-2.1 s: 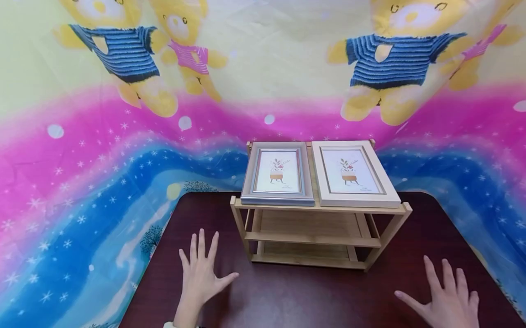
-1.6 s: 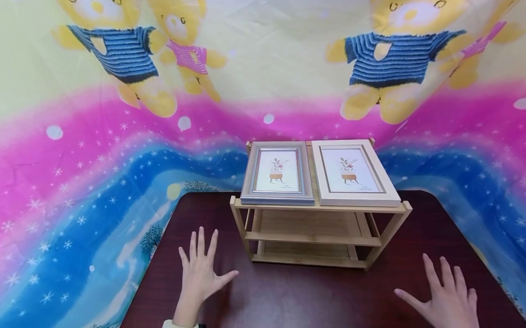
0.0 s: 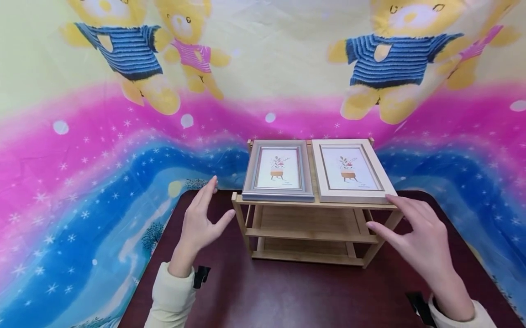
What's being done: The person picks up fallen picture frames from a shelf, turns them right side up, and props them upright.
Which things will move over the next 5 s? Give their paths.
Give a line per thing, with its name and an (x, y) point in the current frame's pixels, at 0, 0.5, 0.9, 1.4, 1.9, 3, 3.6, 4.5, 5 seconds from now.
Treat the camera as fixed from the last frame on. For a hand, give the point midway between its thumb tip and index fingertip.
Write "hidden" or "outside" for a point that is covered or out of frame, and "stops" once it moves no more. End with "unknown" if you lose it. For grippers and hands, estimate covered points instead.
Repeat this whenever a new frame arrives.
silver-gray picture frame: (279, 168) (279, 168) (279, 168) (279, 168) (279, 169) (277, 160) (278, 155) stops
left hand: (227, 194) (238, 169) (248, 152) (256, 143) (258, 146) (252, 131) (250, 124) (247, 120) (245, 125)
right hand: (381, 212) (343, 191) (323, 185) (309, 189) (306, 189) (307, 182) (309, 178) (314, 156) (313, 141)

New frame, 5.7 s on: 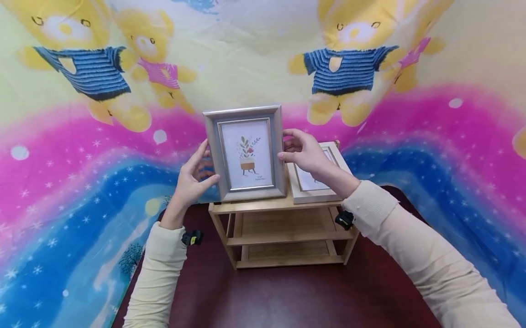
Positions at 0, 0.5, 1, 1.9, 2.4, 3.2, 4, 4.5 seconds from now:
left hand: (215, 158) (217, 157) (220, 160) (223, 163) (223, 164) (232, 169) (238, 167) (243, 167)
right hand: (281, 143) (280, 138) (280, 133) (273, 117) (270, 111) (265, 105) (262, 103) (264, 92)

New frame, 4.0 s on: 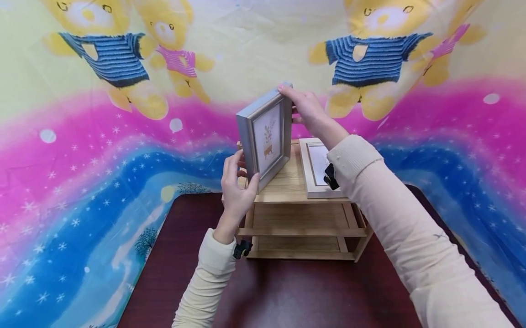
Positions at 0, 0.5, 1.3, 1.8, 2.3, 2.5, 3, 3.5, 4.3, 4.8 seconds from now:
left hand: (253, 160) (258, 160) (258, 162) (255, 169) (259, 169) (260, 169) (263, 166) (263, 162) (266, 152) (259, 151)
right hand: (280, 94) (283, 83) (271, 99) (267, 108) (265, 109) (264, 111) (265, 114) (264, 116) (261, 117) (258, 117)

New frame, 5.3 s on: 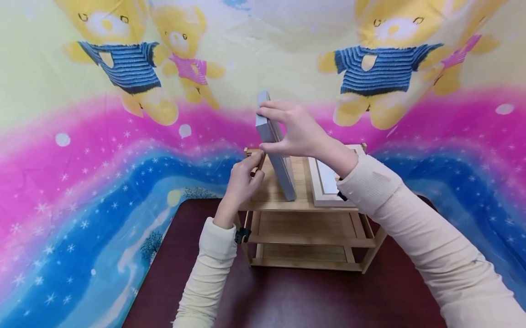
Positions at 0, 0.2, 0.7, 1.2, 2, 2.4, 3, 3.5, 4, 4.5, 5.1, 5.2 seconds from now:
left hand: (265, 159) (264, 161) (261, 162) (270, 167) (273, 166) (277, 166) (277, 166) (276, 166) (266, 165) (253, 163) (247, 159) (246, 158)
right hand: (261, 128) (259, 132) (259, 135) (259, 135) (252, 131) (254, 120) (262, 102) (268, 93) (276, 92) (282, 95) (294, 101) (295, 101)

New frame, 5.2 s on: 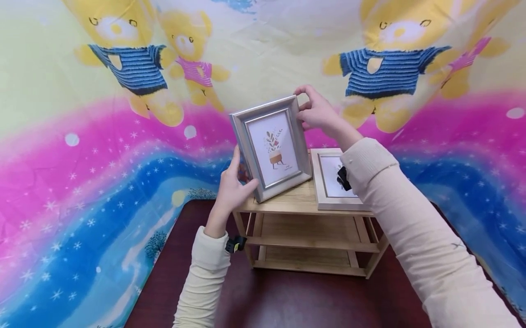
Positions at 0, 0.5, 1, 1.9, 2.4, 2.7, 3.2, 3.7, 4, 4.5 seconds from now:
cream picture frame: (338, 178) (338, 178) (338, 178) (338, 178) (338, 178) (338, 178) (338, 178) (338, 178) (338, 178) (355, 181)
left hand: (250, 160) (248, 162) (244, 162) (239, 166) (243, 180) (258, 189) (289, 192) (322, 191) (332, 190) (336, 191)
right hand: (299, 103) (304, 107) (307, 112) (307, 117) (334, 131) (355, 142) (376, 148) (377, 143) (375, 146) (371, 154)

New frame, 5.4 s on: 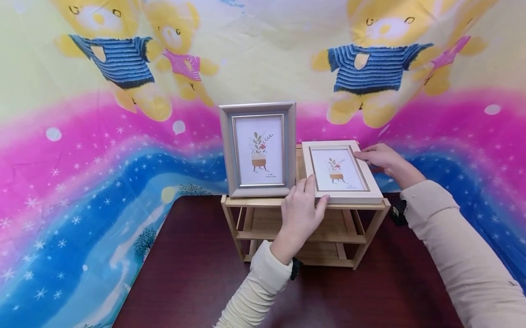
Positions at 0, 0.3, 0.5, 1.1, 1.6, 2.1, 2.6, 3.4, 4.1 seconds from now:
cream picture frame: (339, 170) (340, 166) (340, 165) (343, 158) (346, 152) (347, 149) (351, 149) stops
left hand: (324, 185) (324, 185) (323, 185) (321, 184) (322, 182) (322, 181) (321, 179) (316, 162) (321, 166)
right hand: (358, 153) (362, 145) (364, 142) (372, 134) (378, 127) (383, 123) (388, 124) (393, 126) (387, 120)

